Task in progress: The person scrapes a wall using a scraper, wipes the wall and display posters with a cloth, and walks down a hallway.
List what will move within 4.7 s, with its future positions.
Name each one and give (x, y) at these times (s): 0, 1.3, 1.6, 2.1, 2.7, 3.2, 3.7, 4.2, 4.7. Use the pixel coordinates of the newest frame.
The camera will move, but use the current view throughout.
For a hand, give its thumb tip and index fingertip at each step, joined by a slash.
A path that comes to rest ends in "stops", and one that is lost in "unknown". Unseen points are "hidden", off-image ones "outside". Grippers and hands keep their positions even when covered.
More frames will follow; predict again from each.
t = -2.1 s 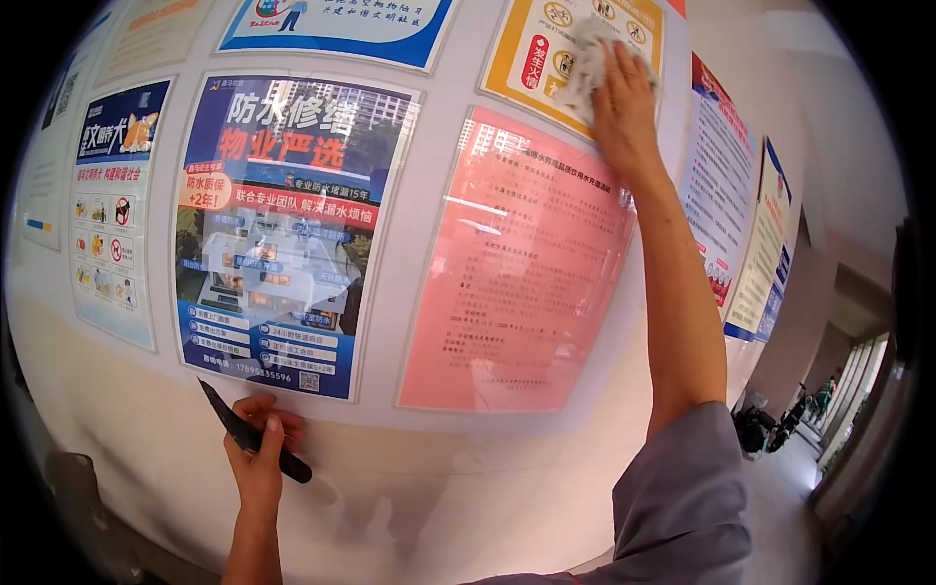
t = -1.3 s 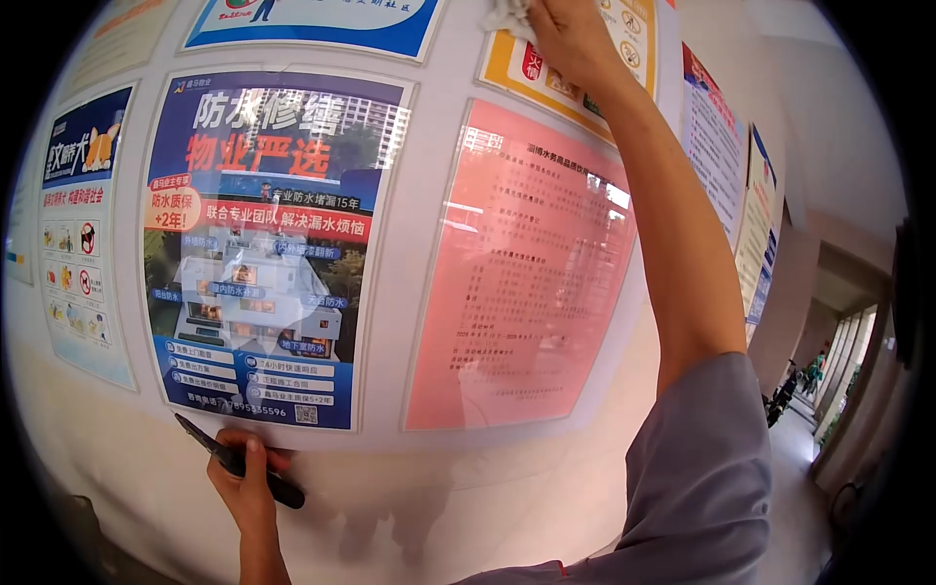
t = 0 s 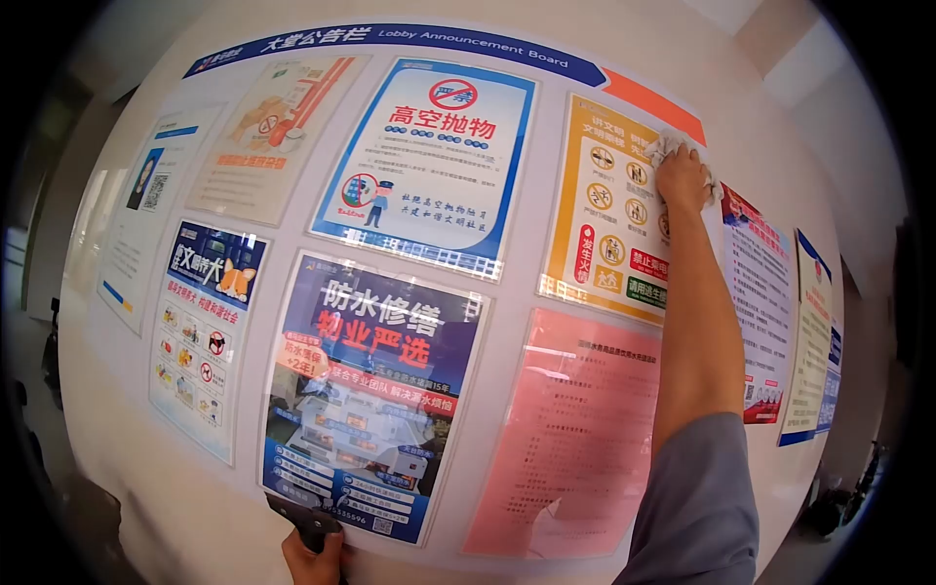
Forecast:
black-handled scraper: (312, 529) (281, 561) outside hidden hidden hidden hidden hidden hidden
white cleaning cloth: (682, 164) (293, 396) (403, 306) (417, 486) (263, 472) (228, 373) (190, 380) (150, 344) (165, 305)
left hand: (335, 523)/(337, 538) (279, 539)/(291, 542) (205, 576)/(218, 578) unknown
right hand: (670, 155)/(682, 146) (293, 461)/(260, 445) (378, 297)/(366, 258) (432, 487)/(408, 456) (274, 510)/(251, 484) (220, 360)/(207, 328) (198, 359)/(179, 342) (142, 375)/(136, 356) (161, 303)/(161, 284)

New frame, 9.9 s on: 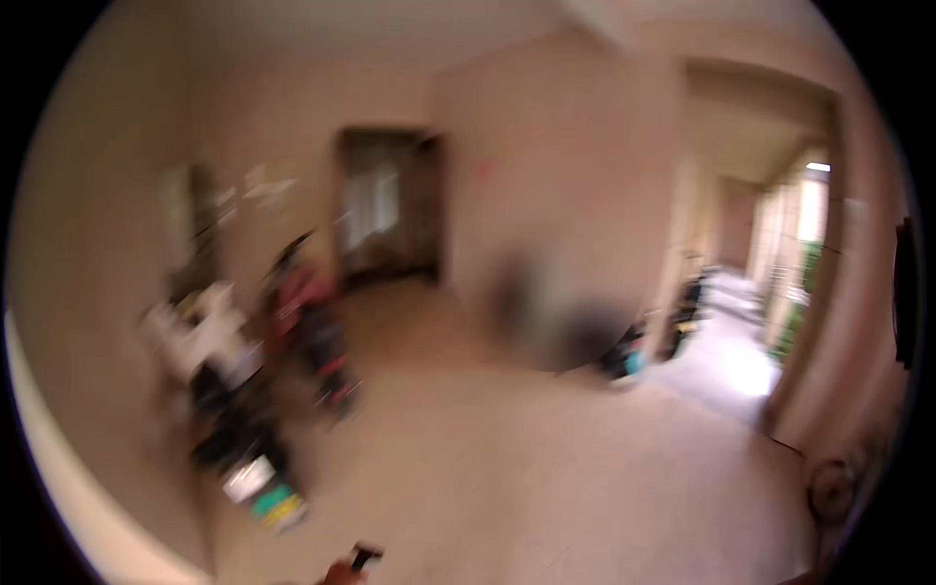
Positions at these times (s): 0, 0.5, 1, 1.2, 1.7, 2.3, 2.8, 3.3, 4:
black-handled scraper: (358, 562) (509, 519) (569, 465) (685, 407) (726, 366) (752, 334) (709, 328) (712, 333) (738, 302)
white cleaning cloth: hidden hidden hidden (690, 413) (729, 373) (755, 341) (711, 334) (716, 339) (741, 305)
left hand: (369, 576)/(358, 578) (525, 520)/(514, 524) (581, 469)/(577, 470) (692, 407)/(688, 409) unknown

